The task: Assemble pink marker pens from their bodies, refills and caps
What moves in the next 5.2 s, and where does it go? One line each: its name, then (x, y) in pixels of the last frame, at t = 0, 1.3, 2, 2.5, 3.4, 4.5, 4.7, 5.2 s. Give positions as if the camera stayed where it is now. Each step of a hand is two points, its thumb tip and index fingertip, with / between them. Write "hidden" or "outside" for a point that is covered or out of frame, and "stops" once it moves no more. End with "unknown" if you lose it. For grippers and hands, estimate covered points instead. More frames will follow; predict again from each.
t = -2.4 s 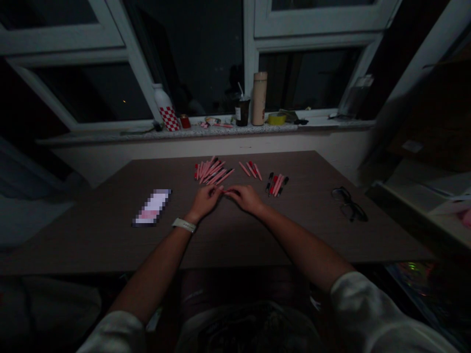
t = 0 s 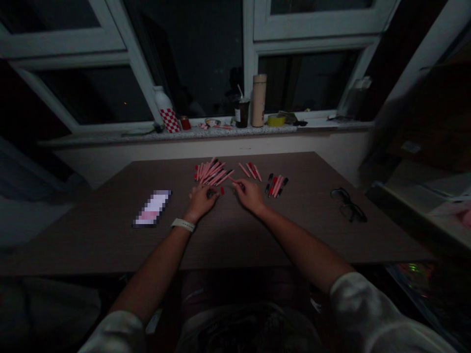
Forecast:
red pen with clear barrel: (235, 183) (229, 189) (227, 190) (227, 191) (233, 187) (228, 189) stops
left hand: (218, 195)/(215, 192) (218, 185)/(218, 186) (223, 190)/(222, 189) (225, 190)/(226, 189) (222, 193)/(224, 186) (214, 181)/(212, 179) (214, 180)/(212, 180) (219, 184)/(217, 183)
right hand: (234, 185)/(233, 183) (229, 192)/(227, 189) (228, 194)/(225, 192) (226, 195)/(224, 192) (232, 188)/(229, 186) (229, 192)/(226, 190) stops

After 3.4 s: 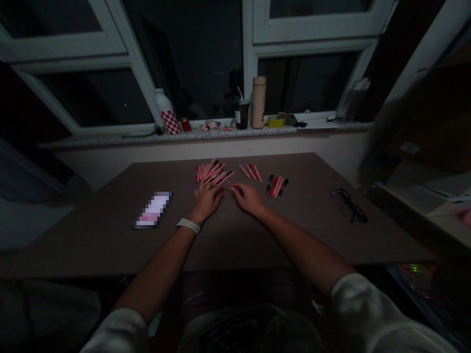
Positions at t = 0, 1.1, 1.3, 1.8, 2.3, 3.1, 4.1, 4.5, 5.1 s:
left hand: (222, 194)/(224, 187) (214, 182)/(213, 181) (214, 182)/(213, 181) (220, 185)/(218, 185) (226, 190)/(223, 190) (214, 197)/(213, 197) (220, 188)/(217, 187) stops

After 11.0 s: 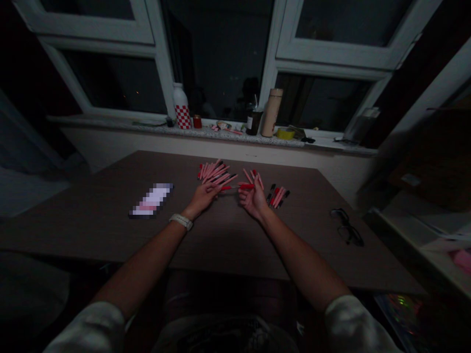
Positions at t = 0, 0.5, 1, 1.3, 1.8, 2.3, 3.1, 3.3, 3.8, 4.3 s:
red pen with clear barrel: (233, 187) (236, 189) (221, 179) stops
pink pen body: (247, 176) (247, 176) (247, 176) (247, 176) (247, 176) (245, 173) (236, 181) (239, 181) (245, 192) (243, 191)
left hand: (225, 187)/(221, 191) (227, 192)/(225, 195) (214, 185)/(214, 189) (217, 183)/(215, 184) (217, 185)/(215, 185) (216, 185)/(214, 188) (239, 204)/(238, 194) (239, 203)/(238, 195) (234, 196)/(234, 194) (231, 188)/(229, 191)
right hand: (258, 175)/(239, 184) (261, 176)/(241, 186) (251, 178)/(240, 184) (246, 181)/(239, 187) (250, 188)/(248, 187) (247, 181)/(251, 173) (239, 192)/(240, 197) (237, 195)/(239, 198) (246, 185)/(246, 195) (248, 183)/(248, 194)

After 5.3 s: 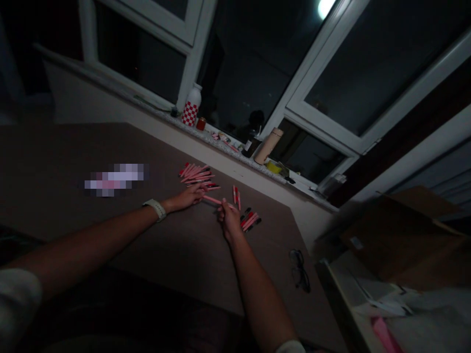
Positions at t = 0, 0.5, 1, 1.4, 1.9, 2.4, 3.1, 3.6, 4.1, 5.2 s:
left hand: (208, 194)/(208, 192) (206, 196)/(209, 193) (209, 195)/(207, 198) (209, 198)/(205, 203) (208, 197)/(201, 206) (209, 195)/(206, 200) (210, 192)/(209, 200) (206, 192)/(197, 202) (208, 191)/(204, 204) unknown

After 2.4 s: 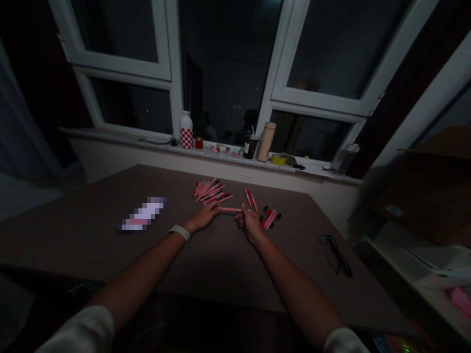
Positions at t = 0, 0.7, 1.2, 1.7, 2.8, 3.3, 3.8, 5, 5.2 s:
pink pen front section: hidden hidden hidden hidden (221, 208) (217, 206) (212, 205) (221, 211) (222, 211)
thin white pen refill: hidden hidden hidden hidden hidden (230, 207) (226, 213) (229, 218) (229, 218)
right hand: (242, 202)/(238, 217) (240, 205)/(239, 216) (241, 204)/(240, 216) (242, 203)/(242, 214) (243, 203)/(243, 214) (245, 203)/(246, 213) (247, 205)/(248, 213) (238, 208)/(239, 215) (237, 209)/(239, 215)

